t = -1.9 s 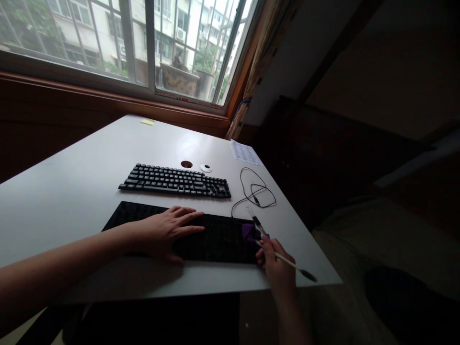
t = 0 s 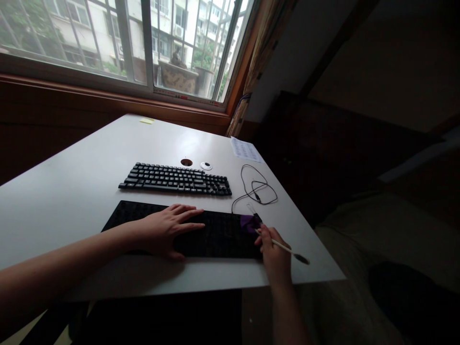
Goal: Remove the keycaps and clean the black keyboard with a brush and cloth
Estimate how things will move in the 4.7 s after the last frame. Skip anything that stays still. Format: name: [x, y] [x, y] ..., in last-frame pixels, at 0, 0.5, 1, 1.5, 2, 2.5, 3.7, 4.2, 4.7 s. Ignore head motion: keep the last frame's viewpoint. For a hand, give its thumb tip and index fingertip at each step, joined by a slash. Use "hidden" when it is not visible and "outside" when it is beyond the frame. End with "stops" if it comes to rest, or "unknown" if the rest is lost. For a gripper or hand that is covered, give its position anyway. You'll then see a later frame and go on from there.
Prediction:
white toothbrush: [283, 246] [291, 246] [284, 246] [290, 245] [285, 245] [288, 244] [286, 239] [278, 233] [280, 234]
purple cloth: [249, 223] [253, 230] [249, 222] [253, 233] [249, 224] [251, 228] [252, 232] stops

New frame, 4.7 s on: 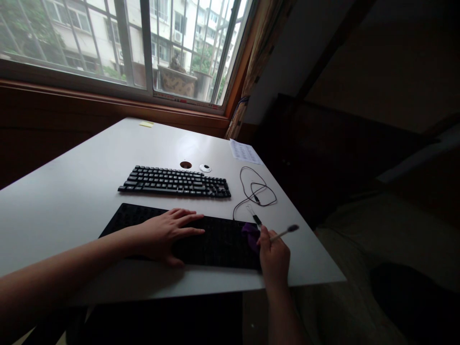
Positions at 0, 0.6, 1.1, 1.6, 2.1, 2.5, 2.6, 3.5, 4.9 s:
white toothbrush: [279, 236] [275, 235] [283, 245] [283, 243] [276, 233] [280, 236] [277, 233] [282, 243] [253, 219]
purple cloth: [251, 235] [252, 239] [249, 229] [250, 231] [252, 237] [252, 235] [252, 238] [249, 230] [232, 228]
right hand: [263, 230]/[258, 243] [263, 231]/[259, 246] [258, 231]/[256, 241] [261, 231]/[257, 241] [262, 231]/[260, 247] [260, 230]/[259, 244] [260, 231]/[259, 245] [257, 231]/[257, 240] [232, 220]/[235, 233]

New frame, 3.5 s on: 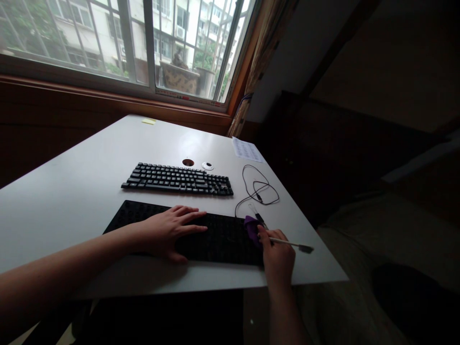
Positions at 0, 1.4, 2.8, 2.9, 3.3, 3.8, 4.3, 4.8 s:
white toothbrush: [285, 241] [256, 217] [265, 221] [273, 221] [289, 226] [279, 228] [265, 228] [267, 242]
purple cloth: [252, 228] [234, 226] [236, 232] [242, 232] [250, 223] [244, 223] [238, 222] [240, 238]
right hand: [260, 229]/[259, 238] [235, 218]/[238, 231] [242, 218]/[245, 231] [250, 218]/[253, 231] [261, 220]/[261, 230] [260, 216]/[256, 224] [243, 221]/[246, 229] [247, 233]/[254, 253]

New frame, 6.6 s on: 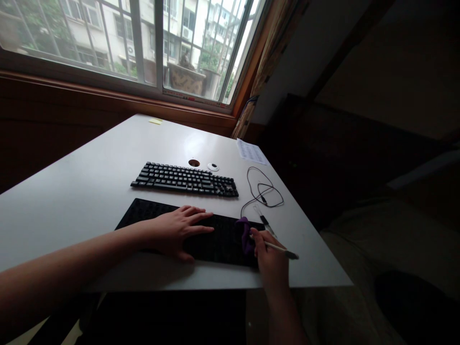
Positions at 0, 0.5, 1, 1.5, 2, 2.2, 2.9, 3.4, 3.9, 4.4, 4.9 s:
white toothbrush: [274, 246] [273, 259] [282, 270] [268, 245] [261, 268] [262, 274] [282, 313] [276, 290] [262, 251] [267, 231] [252, 217]
purple cloth: [246, 236] [246, 236] [247, 243] [243, 223] [249, 228] [248, 229] [250, 250] [247, 242] [239, 226] [239, 225] [231, 221]
right hand: [254, 231]/[255, 248] [254, 239]/[258, 258] [258, 250]/[262, 272] [249, 229]/[246, 233] [246, 245]/[244, 249] [248, 249]/[247, 258] [261, 280]/[262, 301] [254, 257]/[255, 276] [249, 228]/[248, 244] [250, 220]/[250, 230] [238, 211]/[239, 222]

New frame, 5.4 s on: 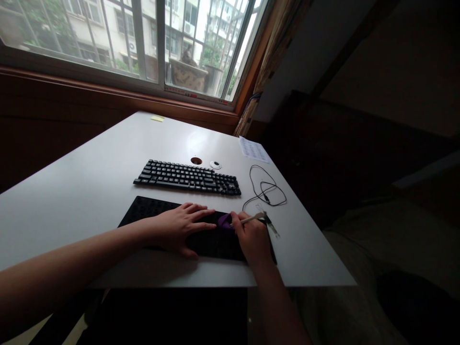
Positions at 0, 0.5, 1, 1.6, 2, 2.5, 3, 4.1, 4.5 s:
white toothbrush: [249, 219] [253, 223] [249, 224] [256, 249] [265, 252] [261, 249] [261, 244] [247, 241] [237, 238]
purple cloth: [226, 222] [229, 227] [227, 231] [232, 233] [237, 236] [235, 236] [233, 235] [228, 235] [227, 232]
right hand: [234, 214]/[235, 227] [237, 216]/[237, 229] [233, 217]/[236, 233] [236, 238]/[236, 249] [244, 241]/[245, 258] [241, 238]/[243, 257] [242, 233]/[236, 243] [226, 231]/[225, 247] [218, 231]/[219, 249]

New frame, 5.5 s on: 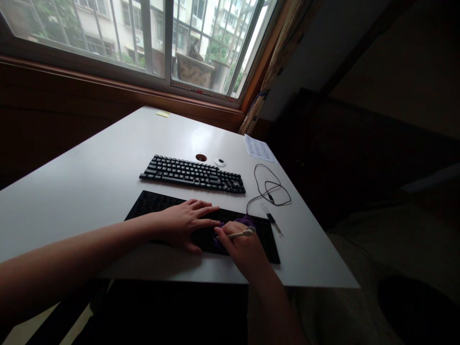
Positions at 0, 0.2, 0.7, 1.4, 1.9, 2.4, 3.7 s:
white toothbrush: [235, 235] [238, 239] [263, 237] [257, 241] [254, 251] [252, 253] [265, 247]
right hand: [218, 228]/[221, 240] [217, 235]/[223, 247] [243, 228]/[244, 242] [236, 232]/[233, 241] [231, 240]/[229, 252] [228, 243]/[227, 254] [242, 241]/[245, 258]

